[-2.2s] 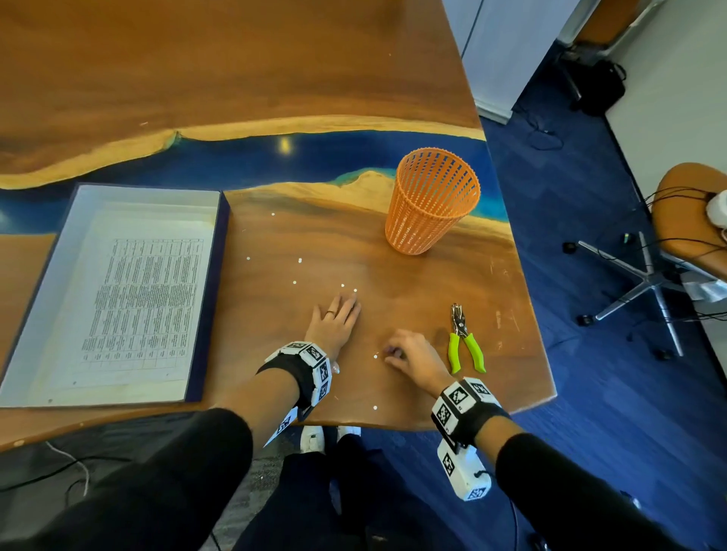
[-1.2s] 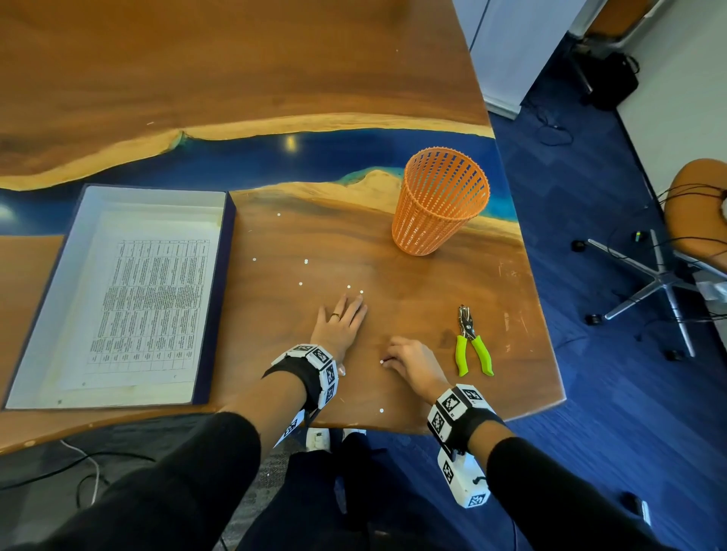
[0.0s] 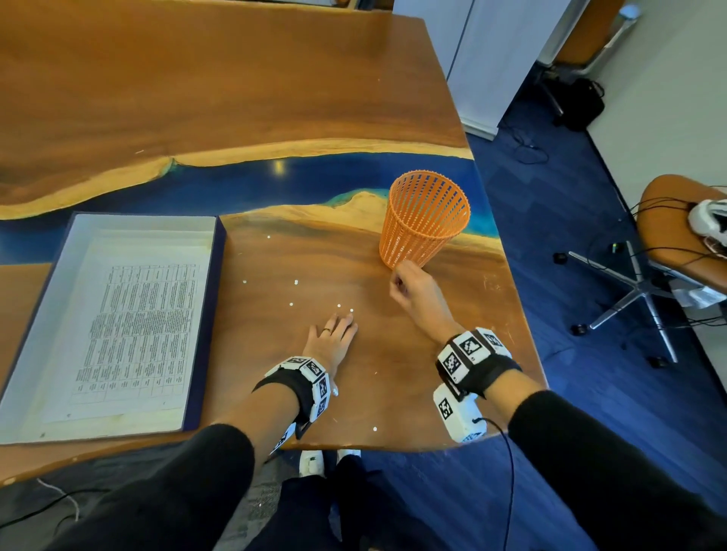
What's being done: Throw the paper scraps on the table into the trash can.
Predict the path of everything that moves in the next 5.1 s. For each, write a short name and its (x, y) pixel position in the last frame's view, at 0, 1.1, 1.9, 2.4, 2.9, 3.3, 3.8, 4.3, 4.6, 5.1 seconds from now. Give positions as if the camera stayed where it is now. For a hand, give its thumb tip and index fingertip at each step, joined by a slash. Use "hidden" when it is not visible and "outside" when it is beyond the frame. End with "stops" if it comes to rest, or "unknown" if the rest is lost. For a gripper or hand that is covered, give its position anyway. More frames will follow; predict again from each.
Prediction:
left hand: (334, 393)/(352, 320) (334, 393)/(350, 321) (341, 409)/(350, 324) (342, 421)/(352, 335) (343, 422)/(351, 335) (342, 422)/(351, 335) (346, 389)/(356, 321) (335, 389)/(344, 324) (335, 389)/(344, 324) (332, 382)/(331, 312)
right hand: (393, 289)/(396, 291) (435, 200)/(432, 198) (375, 403)/(379, 398) (379, 427)/(377, 424) (381, 437)/(383, 438) (377, 426)/(377, 423) (419, 259)/(424, 260) (430, 199)/(425, 197) (430, 188)/(431, 197) (379, 219)/(383, 220)

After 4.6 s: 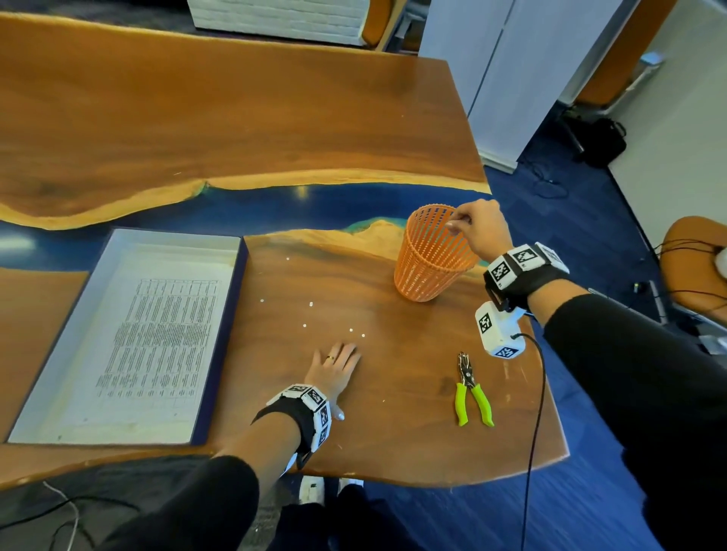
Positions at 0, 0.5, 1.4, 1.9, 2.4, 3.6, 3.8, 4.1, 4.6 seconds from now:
left hand: (342, 414)/(355, 348) (339, 407)/(343, 336) (334, 396)/(332, 326) stops
right hand: (447, 222)/(447, 230) (395, 249)/(399, 250) (364, 335)/(364, 336) (366, 332)/(367, 337) (365, 323)/(365, 323) (436, 209)/(433, 213) (392, 218)/(394, 222) (354, 299)/(353, 300) (353, 328)/(354, 329)

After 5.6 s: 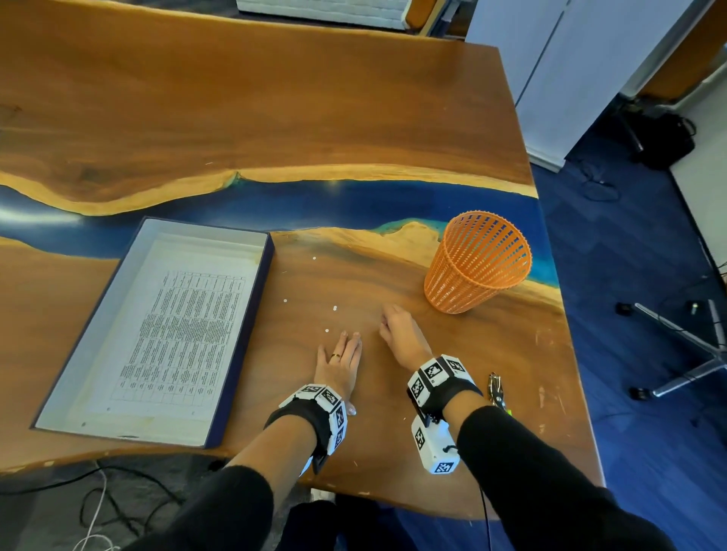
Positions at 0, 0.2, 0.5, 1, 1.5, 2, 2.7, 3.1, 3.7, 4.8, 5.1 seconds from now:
left hand: (353, 411)/(356, 337) (355, 412)/(355, 338) (355, 412)/(355, 339) (355, 412)/(355, 339) (349, 407)/(346, 335) (327, 399)/(309, 329) stops
right hand: (383, 324)/(382, 324) (389, 292)/(389, 294) (443, 230)/(442, 235) (479, 229)/(478, 241) (400, 221)/(406, 233) (338, 321)/(335, 320) (329, 328)/(332, 329) (330, 327)/(330, 323) (398, 252)/(394, 249) (488, 251)/(485, 250) (486, 234)/(488, 242)

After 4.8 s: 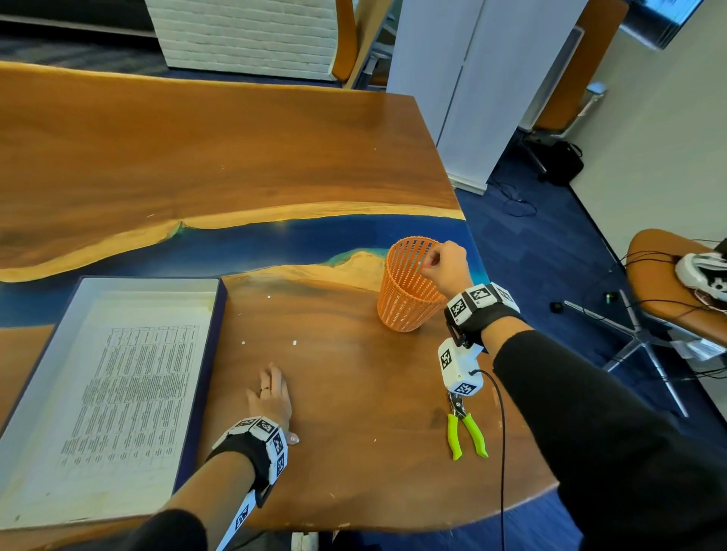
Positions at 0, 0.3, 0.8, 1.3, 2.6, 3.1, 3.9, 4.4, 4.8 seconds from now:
left hand: (299, 431)/(274, 366) (299, 432)/(274, 366) (292, 416)/(274, 350) (289, 418)/(273, 349) (288, 420)/(272, 351) (290, 419)/(274, 349) stops
right hand: (427, 270)/(425, 269) (423, 256)/(426, 262) (312, 296)/(313, 298) (296, 340)/(296, 339) (294, 339)/(296, 341) (298, 331)/(296, 330) (420, 264)/(417, 269) (423, 270)/(421, 272) (419, 259)/(419, 263)

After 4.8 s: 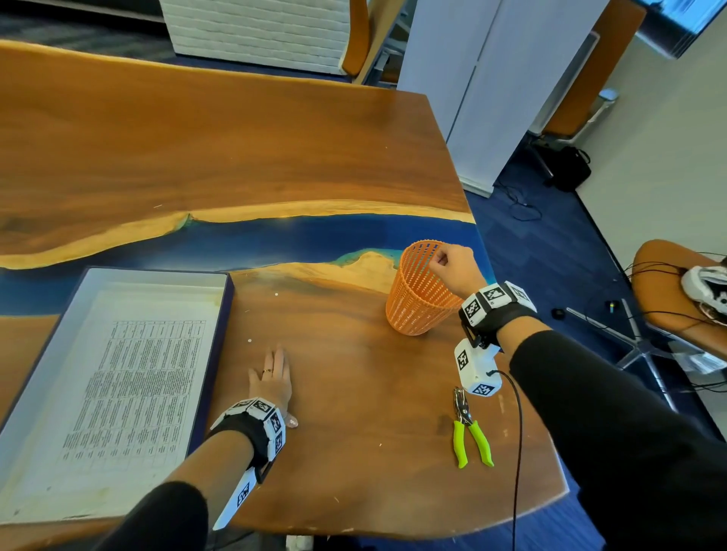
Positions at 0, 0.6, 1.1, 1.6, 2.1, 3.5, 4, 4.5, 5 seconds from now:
left hand: (299, 418)/(280, 349) (282, 409)/(270, 345) (275, 399)/(280, 343) (273, 404)/(280, 343) (274, 405)/(280, 342) (286, 414)/(281, 345) (274, 422)/(246, 359) stops
right hand: (434, 264)/(433, 268) (310, 277)/(307, 283) (276, 296)/(276, 294) (279, 291)/(279, 296) (290, 290)/(289, 291) (409, 256)/(420, 259) (265, 320)/(264, 321) (251, 342)/(251, 341) (254, 340)/(251, 343)

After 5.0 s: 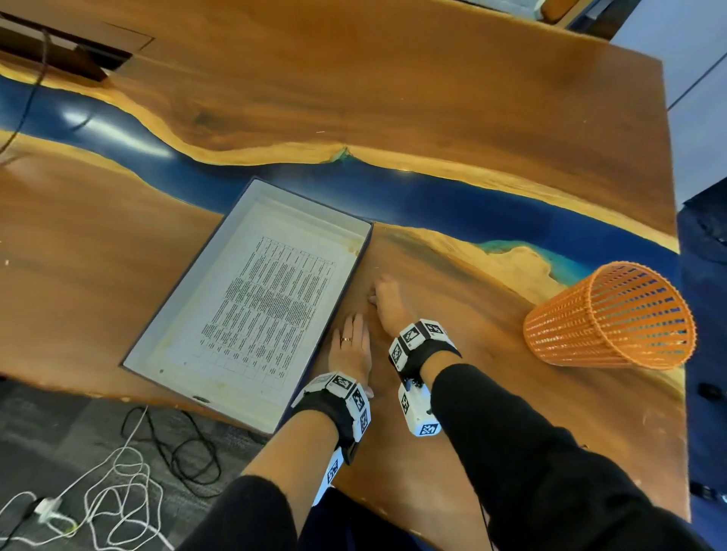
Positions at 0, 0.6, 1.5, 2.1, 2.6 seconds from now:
left hand: (369, 389)/(360, 315) (370, 390)/(359, 315) (370, 390)/(359, 316) (391, 389)/(377, 322) (428, 416)/(420, 343)
right hand: (374, 300)/(371, 302) (374, 299)/(375, 296) (383, 305)/(376, 297) (465, 273)/(458, 275) (643, 307)/(641, 307)

